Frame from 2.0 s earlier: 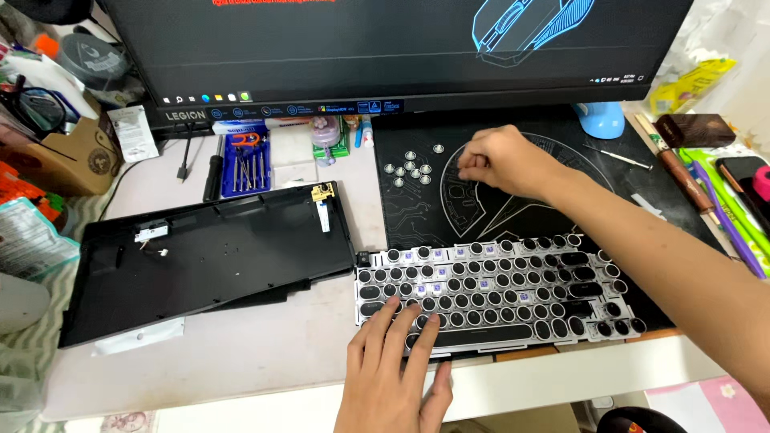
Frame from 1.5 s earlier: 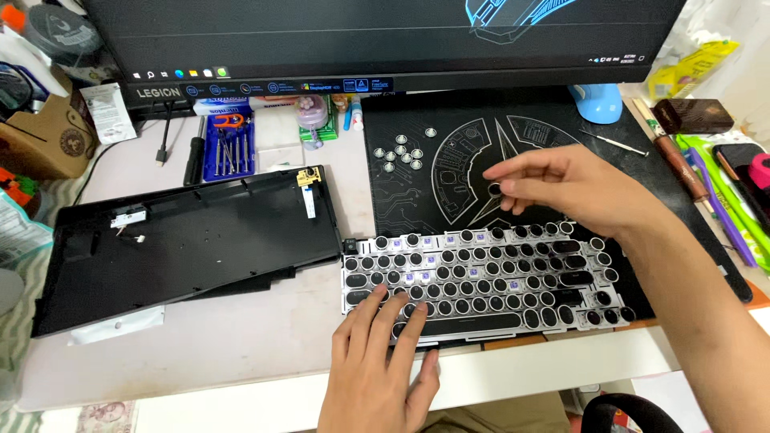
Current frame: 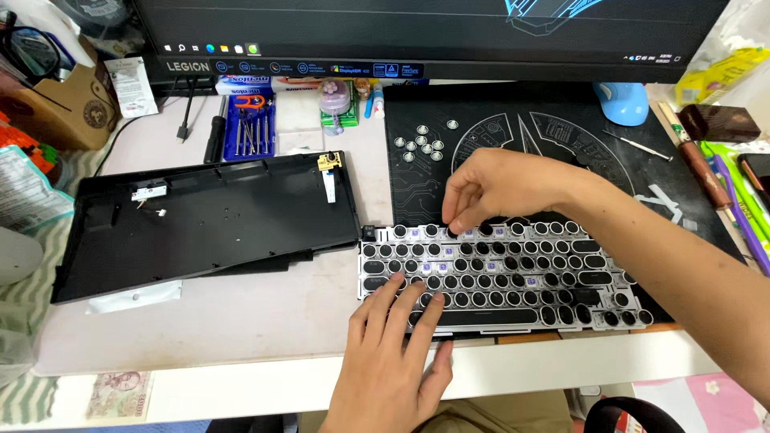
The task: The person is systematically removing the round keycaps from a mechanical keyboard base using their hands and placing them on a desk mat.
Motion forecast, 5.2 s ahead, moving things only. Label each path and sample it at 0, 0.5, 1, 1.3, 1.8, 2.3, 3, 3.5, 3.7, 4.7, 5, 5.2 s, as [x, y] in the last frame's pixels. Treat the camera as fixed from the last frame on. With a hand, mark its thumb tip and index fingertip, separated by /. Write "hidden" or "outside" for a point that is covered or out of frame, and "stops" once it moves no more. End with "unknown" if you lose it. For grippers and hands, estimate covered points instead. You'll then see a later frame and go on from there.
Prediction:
round black keycap: [436, 155] [436, 155] [436, 155] [436, 155] [433, 180] [445, 203] [465, 251] [468, 248] [453, 253] [441, 266] stops
right hand: [454, 232]/[448, 227] [449, 231]/[444, 221] [451, 229]/[445, 218] [439, 172]/[436, 152] [446, 179]/[423, 170] [457, 209]/[432, 198] [475, 256]/[451, 242] [474, 252]/[452, 243] [456, 253]/[445, 247] [438, 265]/[450, 268] stops

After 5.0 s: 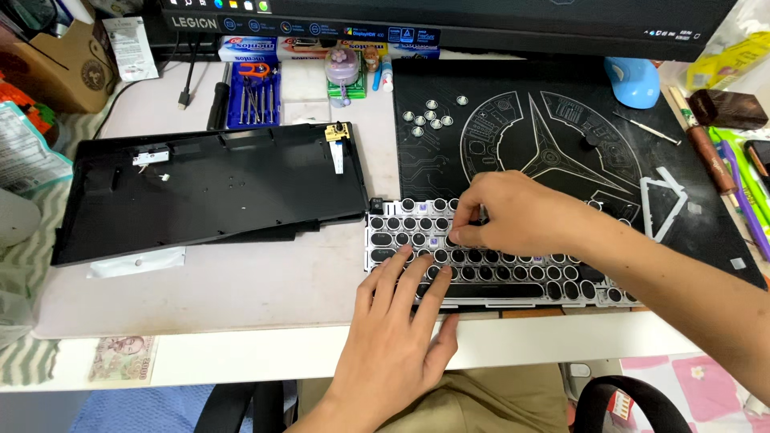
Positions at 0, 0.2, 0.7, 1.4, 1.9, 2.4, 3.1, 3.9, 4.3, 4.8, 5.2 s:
round black keycap: [436, 124] [436, 124] [436, 124] [450, 128] [455, 165] [445, 193] [423, 205] stops
right hand: [452, 237]/[459, 242] [450, 238]/[460, 241] [454, 163]/[456, 157] [458, 123]/[448, 125] [470, 161]/[442, 156] [449, 193]/[436, 189] [421, 202]/[418, 205] [419, 199]/[418, 207] [424, 200]/[421, 206] [429, 197]/[427, 207] [424, 201]/[430, 204]

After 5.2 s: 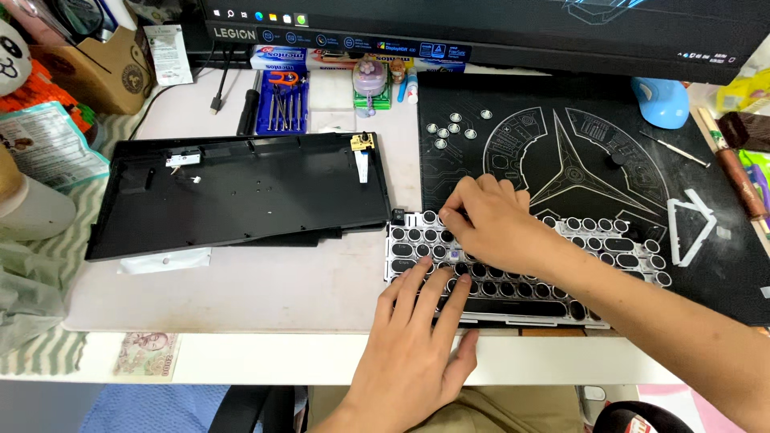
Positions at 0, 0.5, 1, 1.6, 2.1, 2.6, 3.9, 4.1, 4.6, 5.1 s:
round black keycap: [440, 143] [440, 143] [463, 175] [480, 212] [586, 262] [597, 265] [561, 271] [558, 270] hidden hidden
right hand: [446, 213]/[451, 216] [445, 163]/[437, 141] [478, 185]/[453, 156] [491, 214]/[474, 202] [587, 263]/[573, 258] [604, 262]/[586, 261] [558, 270]/[564, 279] [558, 270]/[568, 282] [574, 275]/[538, 256] [585, 258]/[554, 255]

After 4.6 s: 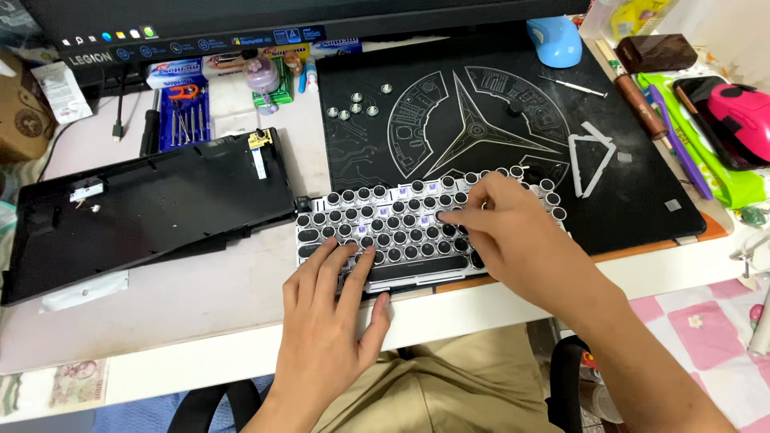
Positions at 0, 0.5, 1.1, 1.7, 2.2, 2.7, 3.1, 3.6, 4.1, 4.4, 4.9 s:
round black keycap: [372, 111] [372, 111] [398, 132] [438, 165] [431, 202] [422, 168] [401, 187] stops
round black keycap: [386, 88] [386, 88] [386, 88] [386, 88] [386, 88] [386, 88] [386, 88] [386, 88] [380, 107] [375, 121] [386, 183]
right hand: [473, 227]/[439, 216] [481, 209]/[453, 212] [374, 131]/[366, 105] [447, 176]/[442, 157] [442, 223]/[428, 180] [428, 164]/[419, 152] [400, 186]/[392, 185] [401, 189]/[395, 193] [382, 109]/[378, 87] [390, 121]/[366, 106] [406, 183]/[375, 178]

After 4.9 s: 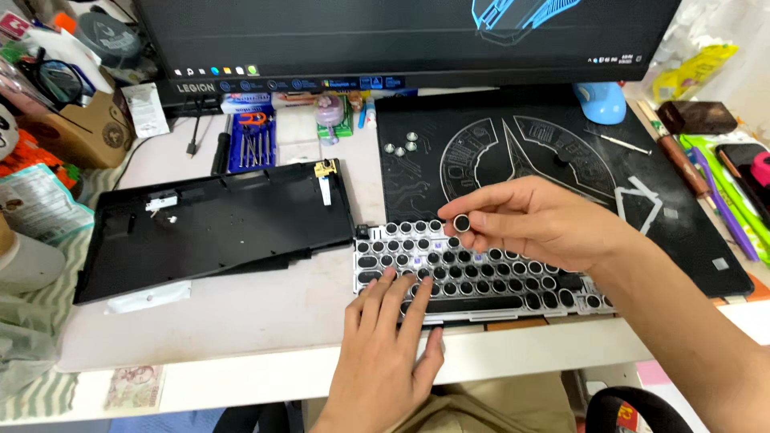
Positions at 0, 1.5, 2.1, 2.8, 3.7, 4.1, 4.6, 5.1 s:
round black keycap: [462, 223] [500, 219] [486, 223] stops
round black keycap: [410, 146] [410, 146] [410, 146] [413, 147] [446, 217] [487, 255] [506, 240] [530, 238]
right hand: [476, 223]/[441, 215] [500, 215]/[491, 214] [484, 224]/[476, 221] [417, 156]/[411, 147] [448, 213]/[430, 215] [490, 254]/[477, 257] [512, 236]/[506, 235] [532, 232]/[535, 232]

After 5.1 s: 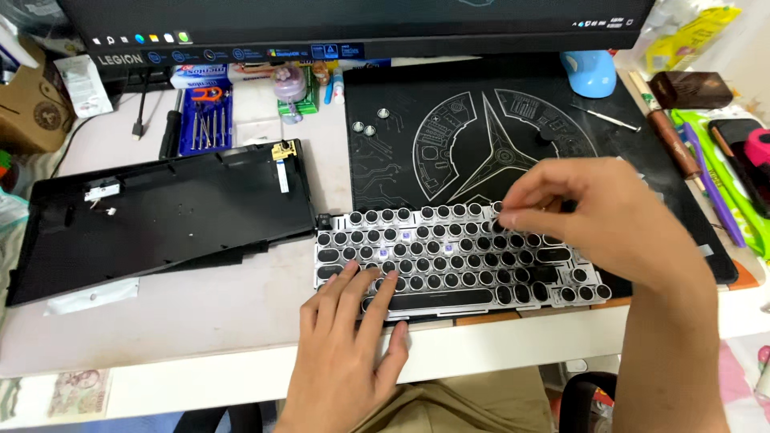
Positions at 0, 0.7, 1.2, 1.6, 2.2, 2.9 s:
round black keycap: [499, 225] [506, 230] [509, 233] [504, 235] [503, 236] [454, 249]
right hand: [503, 219]/[507, 218] [507, 226]/[517, 226] [510, 226]/[517, 229] [503, 230]/[512, 232] [503, 230]/[512, 232] [452, 244]/[459, 247]

